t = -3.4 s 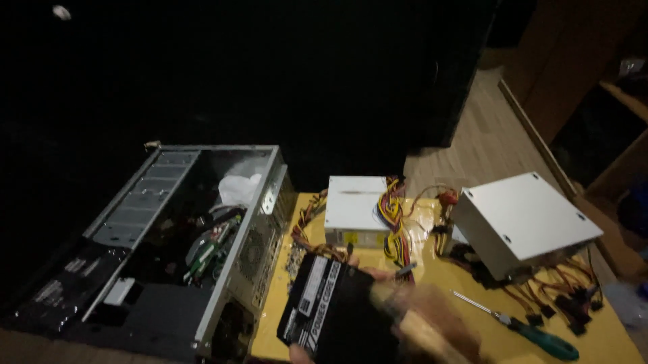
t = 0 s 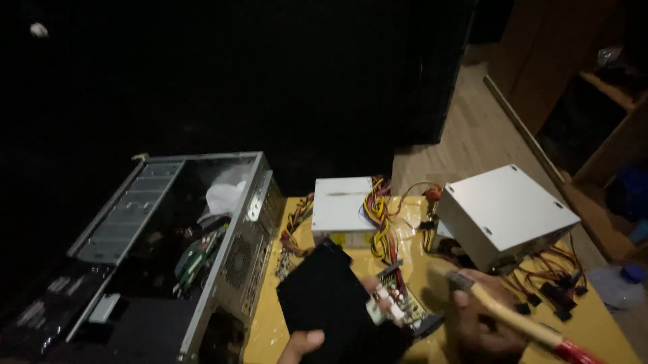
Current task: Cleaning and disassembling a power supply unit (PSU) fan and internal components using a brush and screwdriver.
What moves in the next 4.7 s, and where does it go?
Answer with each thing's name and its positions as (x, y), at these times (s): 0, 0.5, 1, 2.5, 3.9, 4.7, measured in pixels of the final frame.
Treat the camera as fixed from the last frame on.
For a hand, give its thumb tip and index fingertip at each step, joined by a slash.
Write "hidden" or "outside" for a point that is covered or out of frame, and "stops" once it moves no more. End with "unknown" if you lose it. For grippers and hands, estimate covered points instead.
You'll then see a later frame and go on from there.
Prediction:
black metal PSU cover: hidden (313, 209) (355, 205) (341, 207) stops
wooden brush with red tip: (511, 318) (488, 325) (473, 316) (463, 311) stops
green-handled screwdriver: (510, 325) (510, 325) (510, 325) (475, 308) (488, 314) (477, 304)
open black PSU with red fan: (403, 303) (403, 303) (403, 303) (394, 297) (392, 299) (398, 290)
right hand: (461, 301)/(463, 300) (460, 329)/(464, 316) (462, 332)/(458, 310) (484, 329)/(484, 309) (506, 344)/(550, 307) (470, 326)/(507, 293)

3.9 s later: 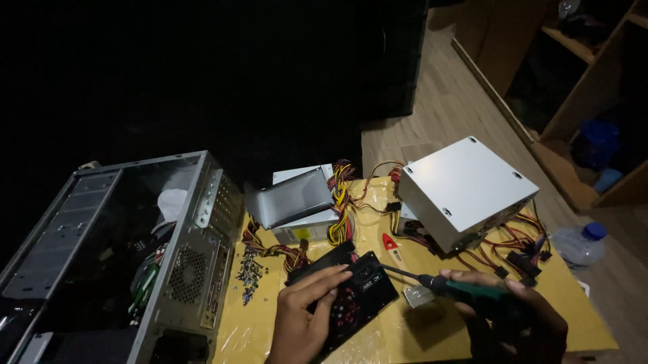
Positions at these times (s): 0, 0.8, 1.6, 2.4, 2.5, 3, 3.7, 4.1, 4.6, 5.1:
green-handled screwdriver: (454, 289) (442, 282) (384, 227) (391, 202) (390, 207) (385, 204) (386, 204) (376, 205) (376, 194) (371, 198)
open black PSU with red fan: (344, 298) (353, 286) (363, 298) (373, 286) (371, 286) (369, 284) (371, 284) (369, 284) stops
left hand: (332, 296)/(349, 276) (347, 295)/(356, 263) (364, 275)/(354, 238) (362, 266)/(357, 234) (362, 266)/(357, 238) (362, 263)/(357, 238) (360, 263)/(357, 242) (362, 262)/(359, 242) (360, 259)/(356, 231) (358, 259)/(350, 232)
right hand: (471, 321)/(512, 283) (434, 308)/(469, 272) (394, 235)/(354, 205) (399, 219)/(363, 187) (389, 220)/(363, 190) (382, 221)/(357, 190) (383, 214)/(350, 190) (378, 220)/(350, 191) (376, 210)/(352, 177) (372, 212)/(347, 181)

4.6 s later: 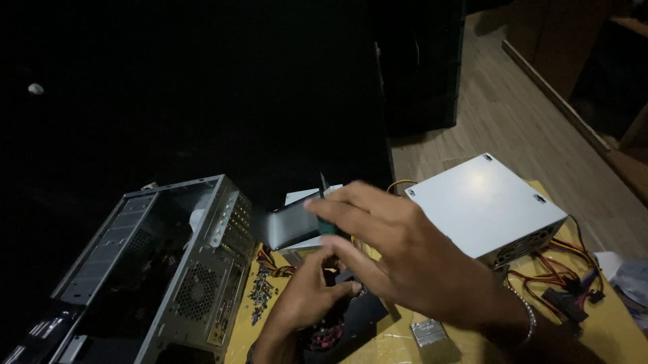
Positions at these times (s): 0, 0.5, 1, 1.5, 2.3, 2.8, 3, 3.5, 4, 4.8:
green-handled screwdriver: (330, 233) (322, 237) (324, 238) (331, 234) (341, 247) (338, 247) (331, 242) (339, 246) (346, 242) (350, 244)
open black PSU with red fan: (344, 323) (344, 322) (343, 323) (344, 323) (342, 323) (342, 324) (342, 324) (342, 324) (342, 323) (331, 319)
left hand: (358, 291)/(358, 260) (357, 291)/(353, 261) (357, 292)/(353, 260) (357, 292)/(355, 254) (357, 290)/(355, 267) (357, 291)/(358, 271) (354, 290)/(354, 277) (354, 291)/(359, 276) (356, 290)/(359, 278) (354, 289)/(358, 263)
right hand: (334, 248)/(311, 213) (330, 249)/(303, 218) (334, 248)/(307, 223) (338, 246)/(309, 219) (333, 254)/(307, 220) (332, 256)/(307, 220) (331, 262)/(306, 217) (349, 253)/(307, 214) (353, 257)/(317, 213) (354, 260)/(323, 217)

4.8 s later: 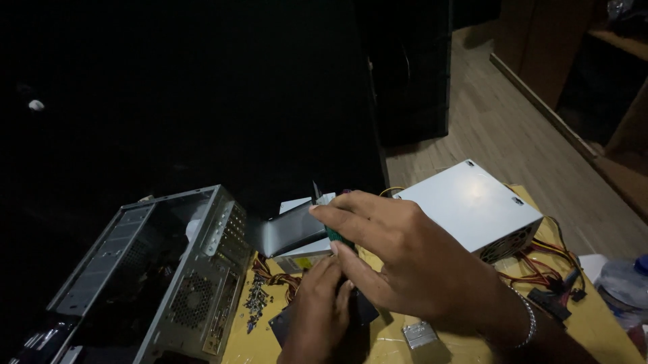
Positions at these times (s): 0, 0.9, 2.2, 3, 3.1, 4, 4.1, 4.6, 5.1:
green-handled screwdriver: (338, 239) (342, 243) hidden (411, 326) (401, 316) (314, 267) (314, 266) (325, 265) (321, 275)
open black PSU with red fan: (326, 318) (324, 320) (332, 331) (339, 326) (335, 324) (332, 318) (332, 318) (335, 316) (326, 324)
left hand: (347, 289)/(352, 264) (355, 293)/(352, 264) (269, 342)/(269, 347) (341, 328)/(325, 303) (339, 321)/(326, 304) (337, 316)/(327, 299) stops
right hand: (343, 253)/(313, 214) (345, 261)/(316, 217) (350, 318)/(339, 303) (347, 295)/(338, 284) (346, 275)/(330, 258) (307, 280)/(294, 247) (306, 278)/(294, 244) (305, 272)/(320, 241) (307, 303)/(295, 276)

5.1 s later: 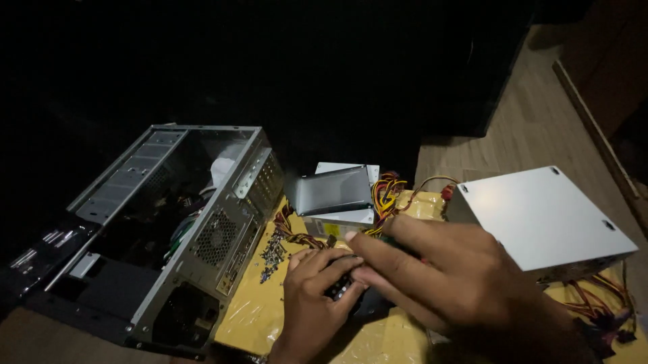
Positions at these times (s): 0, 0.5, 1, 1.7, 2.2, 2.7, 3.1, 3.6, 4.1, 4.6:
green-handled screwdriver: (390, 244) (383, 251) (383, 235) (372, 229) (371, 234) (369, 242) (369, 234) (372, 230) stops
left hand: (364, 285)/(359, 265) (369, 286)/(362, 263) (370, 286)/(362, 264) (371, 285)/(362, 264) (370, 288)/(361, 266) (366, 288)/(360, 264) (370, 285)/(355, 259) (376, 281)/(363, 268) stops
right hand: (368, 269)/(360, 238) (386, 261)/(348, 216) (393, 253)/(356, 201) (361, 236)/(347, 192) (366, 239)/(344, 201) (361, 247)/(339, 207) (370, 244)/(343, 201) (378, 242)/(352, 196) (382, 240)/(357, 196) (383, 237)/(355, 195)

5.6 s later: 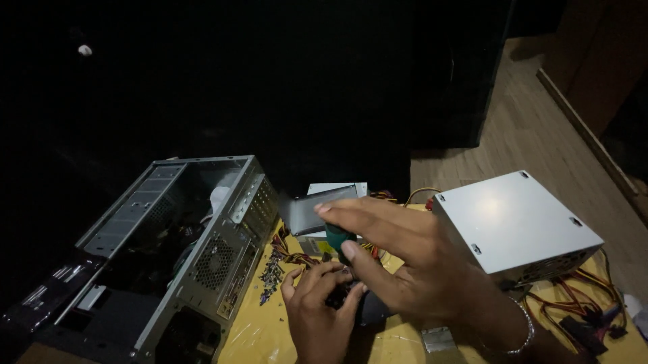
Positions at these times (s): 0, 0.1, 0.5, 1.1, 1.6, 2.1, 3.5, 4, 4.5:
green-handled screwdriver: (342, 246) (340, 248) (345, 246) (345, 244) (353, 249) (363, 228) (455, 330) (454, 330) (444, 321)
left hand: (365, 290)/(351, 283) (363, 290)/(350, 283) (364, 290)/(351, 282) (364, 290)/(351, 277) (364, 289)/(353, 281) (365, 289)/(352, 282) (355, 288)/(352, 277) (347, 296)/(343, 296) (275, 332)/(272, 327)
right hand: (349, 254)/(326, 219) (341, 259)/(322, 223) (350, 254)/(326, 219) (344, 257)/(325, 222) (366, 249)/(333, 220) (355, 260)/(343, 242) (385, 286)/(375, 279) (383, 278)/(375, 278) (381, 289)/(373, 279)

